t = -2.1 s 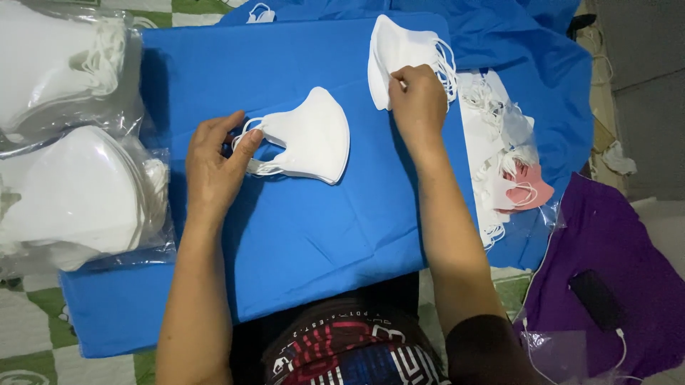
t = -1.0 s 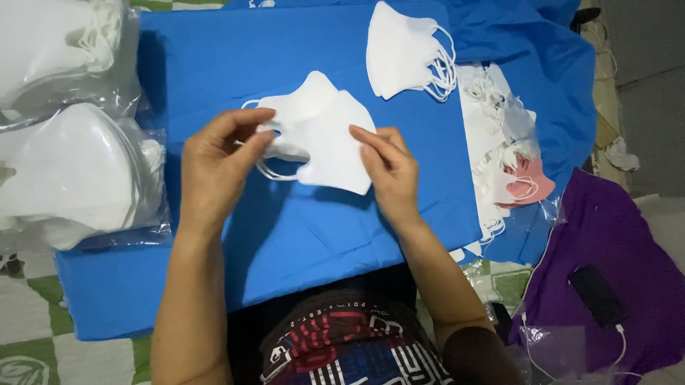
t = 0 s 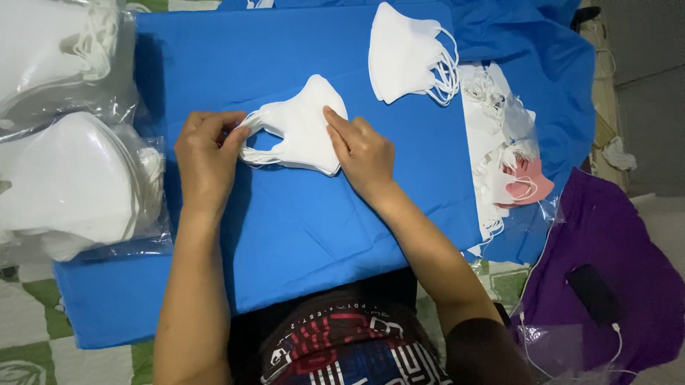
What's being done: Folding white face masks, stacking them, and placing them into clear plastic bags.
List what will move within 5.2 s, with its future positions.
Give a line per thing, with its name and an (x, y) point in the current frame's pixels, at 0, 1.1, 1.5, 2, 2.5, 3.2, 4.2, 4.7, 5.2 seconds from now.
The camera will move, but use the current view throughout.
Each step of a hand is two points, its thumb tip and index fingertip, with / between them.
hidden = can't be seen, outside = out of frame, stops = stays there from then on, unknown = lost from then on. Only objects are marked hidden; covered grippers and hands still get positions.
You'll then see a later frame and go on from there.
white face mask: (402, 51) (441, 40) (361, 113) (312, 120) (304, 124) (306, 126) (306, 126) hidden hidden
white face mask: hidden (396, 48) (396, 48) (396, 48) (396, 48) (396, 46) (397, 65) (297, 125) (294, 121)
left hand: (247, 132)/(241, 116) (231, 110)/(217, 99) (322, 157)/(305, 93) (248, 125)/(240, 100) (245, 131)/(240, 109) (256, 120)/(233, 104) (253, 123)/(221, 83) (260, 137)/(254, 110) (241, 126)/(233, 106)
right hand: (333, 127)/(326, 109) (459, 69)/(472, 37) (405, 137)/(401, 104) (342, 135)/(335, 112) (334, 137)/(330, 114) (378, 85)/(389, 73) (436, 98)/(435, 62) (356, 131)/(364, 98) (338, 126)/(338, 102)

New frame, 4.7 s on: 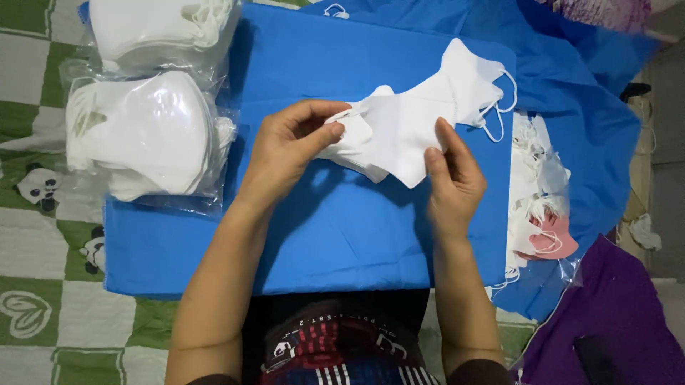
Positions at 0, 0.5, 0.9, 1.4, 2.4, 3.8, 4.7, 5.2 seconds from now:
white face mask: (405, 128) (383, 125) (377, 131) (372, 133) (371, 136) hidden hidden hidden
white face mask: (469, 78) (469, 78) (469, 78) (469, 78) (496, 88) (378, 129) stops
white face mask: hidden hidden hidden hidden (475, 89) (475, 89) (477, 83) (476, 75)
left hand: (345, 132)/(345, 106) (320, 118)/(320, 98) (319, 130)/(319, 108) (319, 136)/(313, 112) (331, 118)/(299, 96) (319, 125)/(322, 105) (335, 126)/(308, 80) (344, 122)/(339, 87)
right hand: (429, 148)/(447, 120) (406, 140)/(412, 118) (396, 144)/(404, 120) (392, 148)/(402, 126) (491, 119)/(509, 93) (398, 149)/(400, 124) (437, 118)/(457, 102) (469, 111)/(482, 85)

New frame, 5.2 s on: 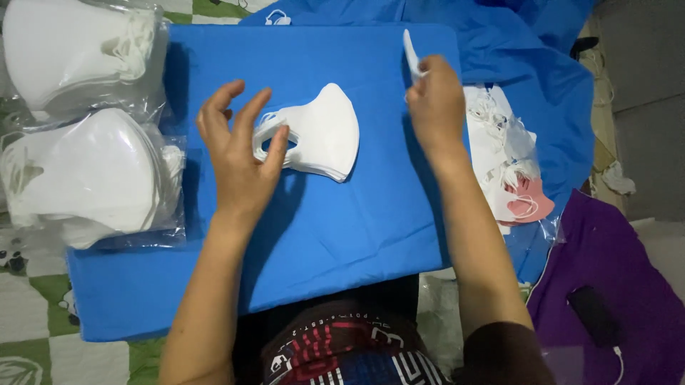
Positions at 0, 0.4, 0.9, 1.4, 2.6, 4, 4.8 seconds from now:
white face mask: (412, 57) (393, 127) (383, 150) (328, 130) hidden hidden hidden
stack of white face masks: (323, 135) (323, 135) (323, 135) (323, 135) (306, 140) (318, 193) (310, 205)
left hand: (287, 127)/(271, 93) (360, 166)/(349, 117) (350, 160)/(350, 139) (274, 126)/(273, 112) (315, 110)/(278, 91) (342, 199)/(333, 160) (342, 198)/(331, 166)
right hand: (417, 93)/(423, 65) (423, 162)/(421, 122) (408, 180)/(401, 166) (365, 132)/(358, 108) (345, 134)/(361, 106) (361, 194)/(368, 163) (352, 221)/(388, 149)

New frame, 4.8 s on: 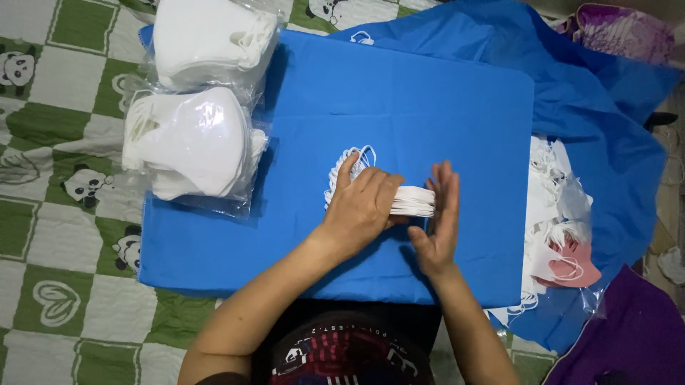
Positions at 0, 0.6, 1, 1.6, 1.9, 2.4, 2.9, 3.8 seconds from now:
stack of white face masks: (396, 200) (398, 201) (398, 220) (409, 203) (406, 200) (414, 198) (403, 199) (398, 211)
left hand: (399, 207)/(400, 175) (400, 192)/(392, 186) (410, 222)/(383, 189) (386, 204)/(373, 181) (378, 197)/(371, 180) (408, 215)/(406, 181) (407, 198)/(395, 180) (387, 206)/(381, 184)
right hand: (407, 230)/(456, 173) (399, 221)/(442, 175) (420, 211)/(420, 192) (432, 195)/(433, 186) (427, 188)/(435, 180) (432, 209)/(445, 189) (409, 215)/(450, 175) (414, 202)/(436, 175)

